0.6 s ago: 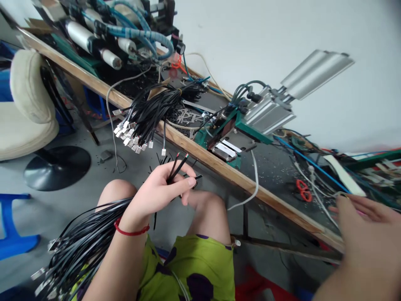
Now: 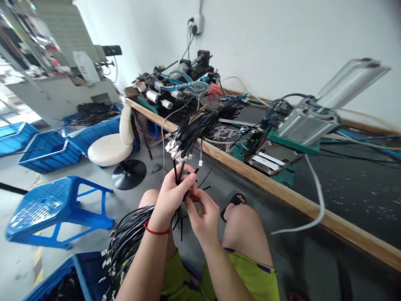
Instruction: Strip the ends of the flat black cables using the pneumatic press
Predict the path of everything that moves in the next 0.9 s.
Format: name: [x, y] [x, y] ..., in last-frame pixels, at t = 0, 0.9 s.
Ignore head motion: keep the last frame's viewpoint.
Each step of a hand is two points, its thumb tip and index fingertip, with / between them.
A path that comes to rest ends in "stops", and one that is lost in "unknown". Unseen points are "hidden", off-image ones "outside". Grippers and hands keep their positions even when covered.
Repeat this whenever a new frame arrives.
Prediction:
bundle of flat black cables: [133, 230] [111, 244]
left hand: [201, 171]/[193, 174] [136, 174]/[146, 174]
right hand: [187, 194]/[186, 196] [150, 197]/[147, 202]

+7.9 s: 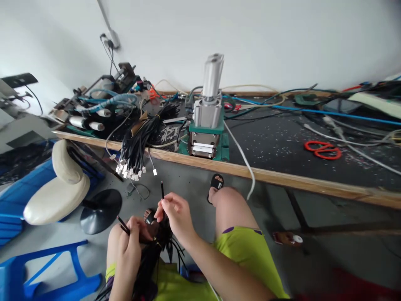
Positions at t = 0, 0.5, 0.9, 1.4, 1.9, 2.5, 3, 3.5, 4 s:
bundle of flat black cables: [152, 251] [176, 190] [185, 191] [179, 177] [182, 176] [182, 176] [181, 178] [180, 188] [179, 205]
left hand: [137, 212]/[146, 228] [162, 166]/[162, 180] [187, 171]/[186, 183] [199, 171]/[194, 182] [199, 168]/[195, 181] [201, 165]/[197, 179] [198, 166]/[195, 180] [173, 162]/[175, 176] [173, 167]/[174, 177]
right hand: [159, 198]/[161, 207] [187, 161]/[188, 177] [193, 157]/[192, 171] [199, 152]/[198, 164] [200, 152]/[200, 165] [202, 150]/[202, 167] [200, 152]/[198, 165] [195, 163]/[188, 170] [183, 182]/[192, 190]

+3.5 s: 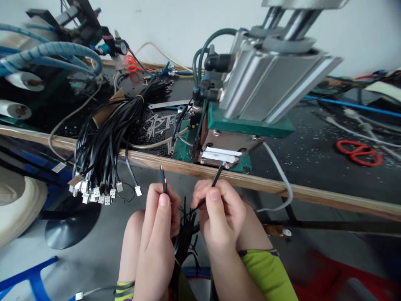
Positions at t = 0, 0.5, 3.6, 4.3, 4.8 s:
bundle of flat black cables: [183, 242] [177, 252] [170, 230] [203, 220] [190, 239]
left hand: [166, 185]/[170, 204] [166, 193]/[167, 207] [206, 170]/[209, 190] [198, 180]/[198, 204] [187, 185]/[185, 211]
right hand: [208, 187]/[195, 198] [178, 198]/[193, 212] [211, 160]/[214, 179] [206, 177]/[203, 196] [205, 187]/[206, 203]

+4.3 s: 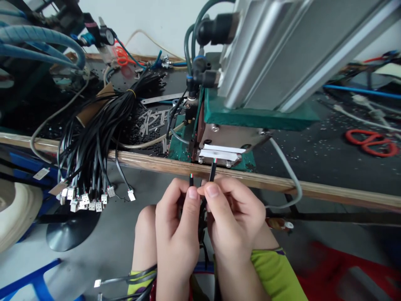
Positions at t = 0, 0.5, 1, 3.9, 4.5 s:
bundle of flat black cables: [202, 230] [188, 252] [177, 270] [162, 241] outside
left hand: [195, 183]/[197, 209] [182, 191]/[182, 219] [171, 195]/[178, 214] [213, 179]/[221, 165] [218, 217]/[225, 200]
right hand: [203, 180]/[201, 201] [203, 190]/[204, 209] [173, 198]/[159, 201] [214, 163]/[220, 198] [208, 193]/[209, 226]

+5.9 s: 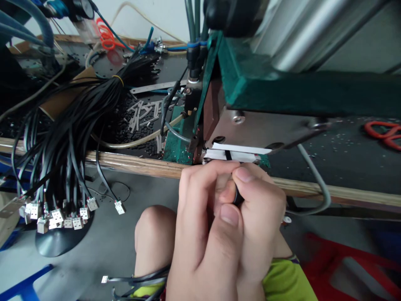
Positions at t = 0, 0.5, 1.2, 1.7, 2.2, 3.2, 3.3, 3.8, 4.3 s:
bundle of flat black cables: [150, 283] [147, 300] hidden outside outside hidden hidden hidden hidden
left hand: [215, 195]/[244, 171] [224, 197]/[242, 176] unknown

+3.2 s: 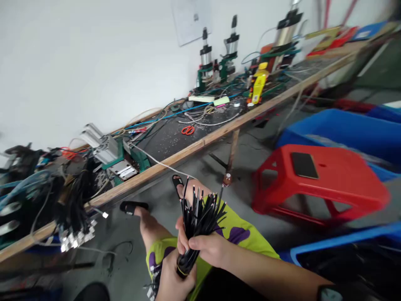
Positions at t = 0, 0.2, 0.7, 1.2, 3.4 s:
bundle of flat black cables: [188, 255] [188, 257] [203, 260] [240, 201] outside
left hand: [190, 261]/[189, 265] [192, 259]/[193, 257] [203, 262]/[201, 250] [212, 200]/[217, 195] [275, 246]/[270, 240]
right hand: [192, 243]/[178, 227] [192, 240]/[187, 234] [218, 223]/[215, 234] [313, 177]/[295, 198] outside

